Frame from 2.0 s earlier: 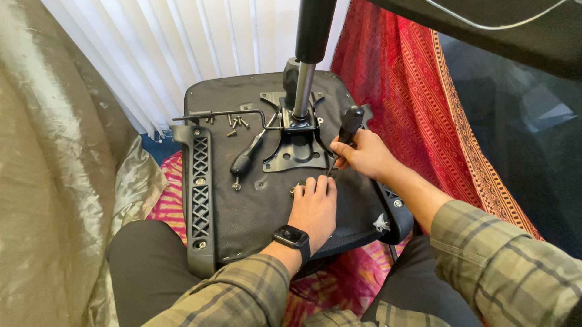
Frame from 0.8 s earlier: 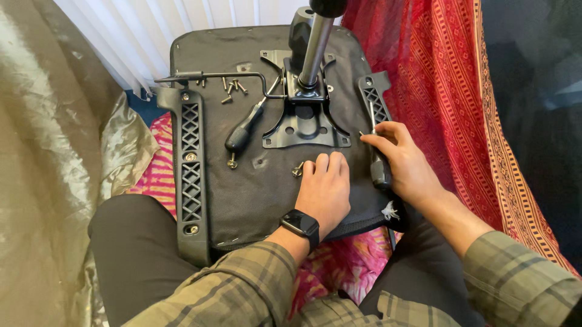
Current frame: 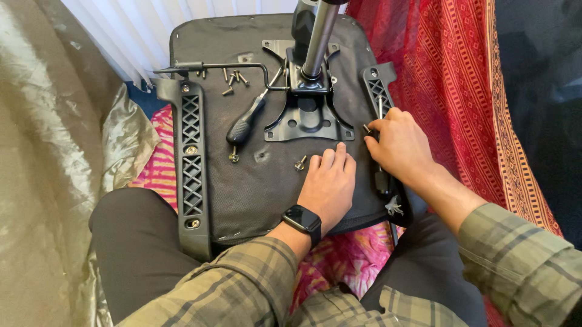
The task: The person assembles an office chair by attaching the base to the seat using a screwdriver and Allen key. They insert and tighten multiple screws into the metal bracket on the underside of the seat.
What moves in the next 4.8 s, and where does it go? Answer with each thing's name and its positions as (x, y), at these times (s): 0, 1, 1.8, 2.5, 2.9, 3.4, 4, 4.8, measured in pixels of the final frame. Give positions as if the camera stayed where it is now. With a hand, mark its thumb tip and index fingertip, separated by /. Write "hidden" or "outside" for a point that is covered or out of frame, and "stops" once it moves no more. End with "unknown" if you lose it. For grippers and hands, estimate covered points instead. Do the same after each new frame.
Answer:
small dark screw: (366, 128) (341, 141) (337, 139) (317, 173) (329, 154) (347, 151) (354, 152) (363, 152)
left hand: (344, 180)/(347, 157) (343, 182)/(349, 160) (341, 191)/(347, 180) (306, 161)/(301, 162) (325, 142)/(325, 154) (345, 157)/(345, 149) (352, 160)/(344, 151) (367, 158)/(359, 145)
right hand: (367, 139)/(371, 128) (348, 140)/(346, 131) (339, 144)/(344, 135) (325, 175)/(328, 161) (330, 159)/(336, 152) (351, 155)/(352, 150) (361, 147)/(354, 146) (370, 149)/(361, 148)

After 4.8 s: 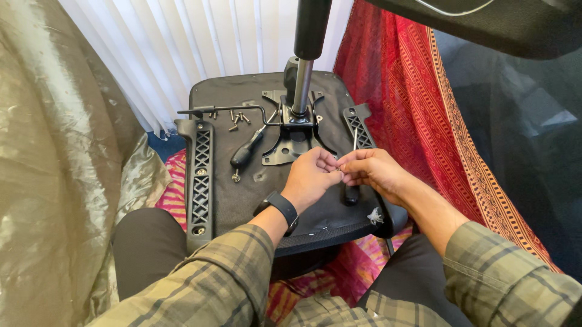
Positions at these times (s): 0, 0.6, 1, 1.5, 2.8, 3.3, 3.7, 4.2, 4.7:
small dark screw: (339, 168) (335, 164) (325, 165) (324, 165) (321, 165) hidden hidden hidden (330, 161)
left hand: (342, 172)/(336, 163) (306, 170)/(302, 165) (308, 180)/(321, 167) (308, 181)/(321, 168) (306, 180)/(318, 169) (307, 180)/(318, 168) (307, 180)/(317, 168) (305, 179)/(317, 168) (305, 178)/(316, 162)
right hand: (345, 166)/(339, 166) (341, 169)/(345, 164) (331, 164)/(329, 160) (327, 165)/(324, 157) (325, 165)/(326, 162) (326, 165)/(326, 163) (324, 166)/(329, 164) (321, 166)/(332, 165) (337, 161)/(335, 153)

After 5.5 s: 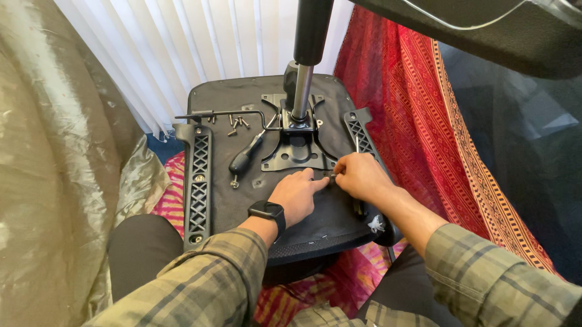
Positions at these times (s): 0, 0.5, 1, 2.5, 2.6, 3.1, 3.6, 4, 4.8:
right hand: (341, 176)/(339, 170) (335, 180)/(333, 174) (337, 184)/(335, 178) (327, 174)/(327, 170) (327, 175)/(328, 170) (323, 176)/(329, 172) (323, 176)/(330, 174) (326, 175)/(331, 172) (327, 179)/(335, 173)

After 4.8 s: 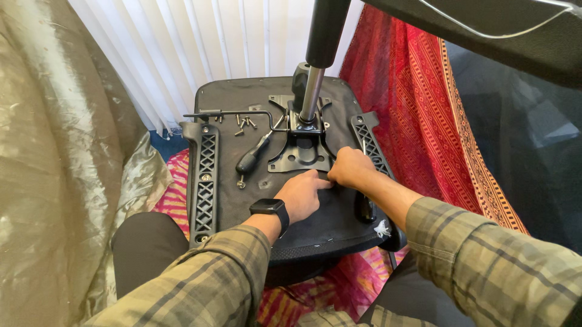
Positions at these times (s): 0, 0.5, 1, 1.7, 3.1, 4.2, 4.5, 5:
left hand: (312, 192)/(332, 184) (312, 192)/(332, 184) (315, 191)/(331, 186) (314, 192)/(330, 185) (314, 190)/(329, 182) (312, 189)/(327, 183) (313, 188)/(329, 173) (312, 187)/(325, 173)
right hand: (333, 180)/(341, 174) (336, 176)/(335, 175) (330, 177)/(341, 183) (332, 180)/(338, 182) (335, 159)/(332, 152) (347, 191)/(331, 177) stops

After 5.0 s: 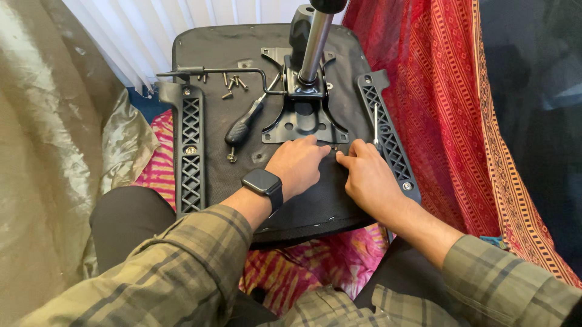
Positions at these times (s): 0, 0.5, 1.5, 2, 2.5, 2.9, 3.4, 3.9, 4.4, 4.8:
right hand: (352, 170)/(338, 157) (350, 169)/(338, 155) (353, 172)/(340, 155) (352, 162)/(341, 153) (339, 148)/(335, 141) (340, 146)/(335, 143) (339, 145)/(337, 144) (339, 150)/(342, 147) (337, 148)/(345, 141) (341, 142)/(355, 136)

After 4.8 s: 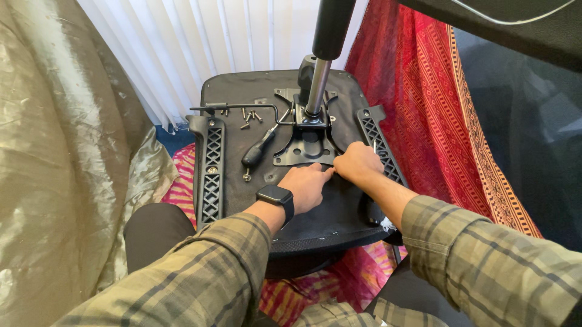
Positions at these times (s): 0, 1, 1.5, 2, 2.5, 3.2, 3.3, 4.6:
left hand: (314, 191)/(332, 168) (315, 191)/(331, 170) (314, 192)/(331, 170) (313, 191)/(331, 171) (313, 183)/(328, 171) (292, 168)/(300, 169) (289, 169)/(296, 170) (292, 178)/(273, 154)
right hand: (340, 163)/(353, 158) (336, 171)/(341, 170) (338, 171)/(346, 171) (334, 166)/(336, 169) (329, 166)/(330, 169) (357, 167)/(351, 176) (358, 170)/(351, 176) (327, 174)/(345, 149)

